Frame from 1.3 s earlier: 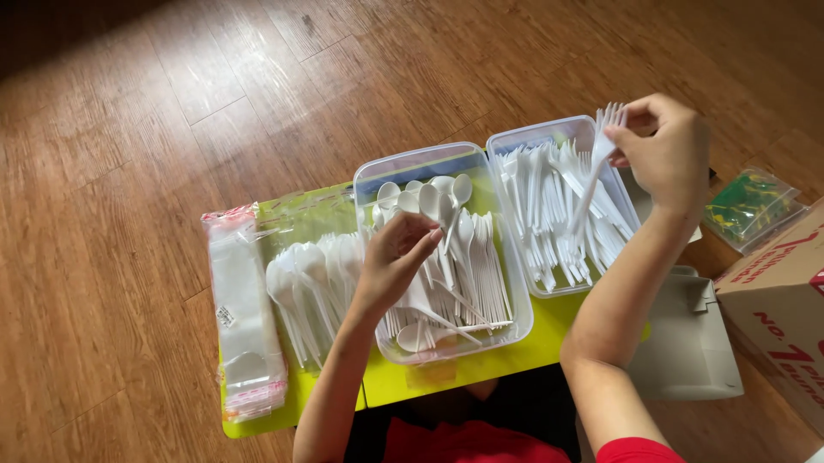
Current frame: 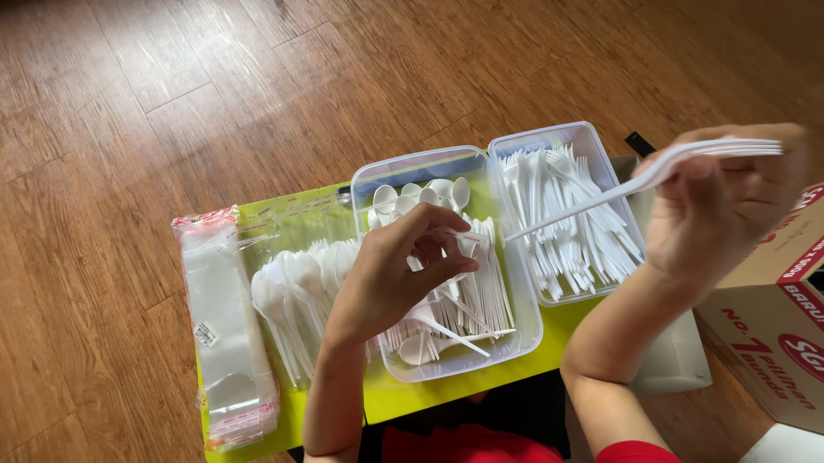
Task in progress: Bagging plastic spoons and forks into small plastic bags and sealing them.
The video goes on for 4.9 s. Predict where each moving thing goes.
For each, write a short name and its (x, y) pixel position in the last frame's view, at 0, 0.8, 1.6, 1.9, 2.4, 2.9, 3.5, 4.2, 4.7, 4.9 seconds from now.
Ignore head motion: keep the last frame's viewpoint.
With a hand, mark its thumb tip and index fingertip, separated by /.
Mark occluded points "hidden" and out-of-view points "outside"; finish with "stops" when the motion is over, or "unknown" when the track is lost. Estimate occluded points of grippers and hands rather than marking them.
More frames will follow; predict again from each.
white plastic fork: (637, 186) (573, 200) (494, 242) (481, 250) (493, 229) (454, 229) (385, 244) (394, 247) (397, 248) (406, 251)
small clear plastic bag: (457, 257) (451, 270) (460, 276) (451, 277) (451, 266) (427, 251) (384, 250) (391, 253) (395, 250) (403, 251)
white plastic spoon: hidden hidden hidden hidden hidden hidden hidden hidden (468, 222) (483, 172)
left hand: (474, 264)/(462, 238) (475, 263)/(469, 232) (466, 257)/(476, 217) (467, 248)/(460, 192) (496, 254)/(501, 226) (467, 241)/(470, 206) (383, 208)/(379, 184) (399, 209)/(393, 184) (415, 213)/(413, 200) (423, 224)/(420, 211)
right hand: (688, 150)/(725, 159) (622, 177)/(656, 179) (520, 215)/(536, 200) (497, 222)/(522, 211) (524, 197)/(536, 197) (497, 206)/(497, 206) (450, 279)/(436, 254) (454, 261)/(456, 263) (523, 220)/(509, 211) (548, 191)/(539, 189)

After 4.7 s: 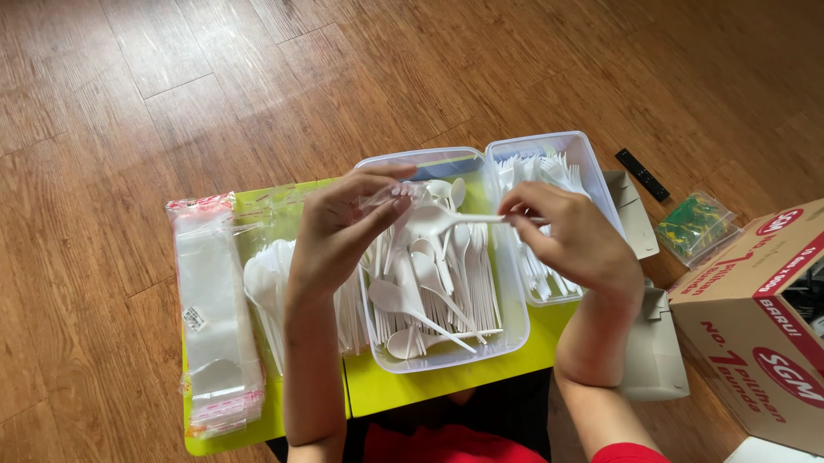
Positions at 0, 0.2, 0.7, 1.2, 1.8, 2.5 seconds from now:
white plastic fork: (393, 235) (402, 238) (416, 237) (457, 292) (436, 248) (433, 277)
small clear plastic bag: (391, 237) (399, 238) (413, 239) (455, 293) (435, 251) (435, 274)
white plastic spoon: (461, 219) (479, 170) (432, 207) (483, 237) (633, 185) (555, 190)
left hand: (412, 202)/(411, 190) (420, 212)/(418, 200) (432, 213)/(436, 192) (491, 267)/(490, 260) (453, 212)/(457, 200) (479, 233)/(470, 244)
right hand: (514, 219)/(501, 210) (539, 191)/(530, 189) (484, 230)/(474, 199) (460, 229)/(452, 219) (704, 133)/(696, 153) (641, 160)/(651, 170)

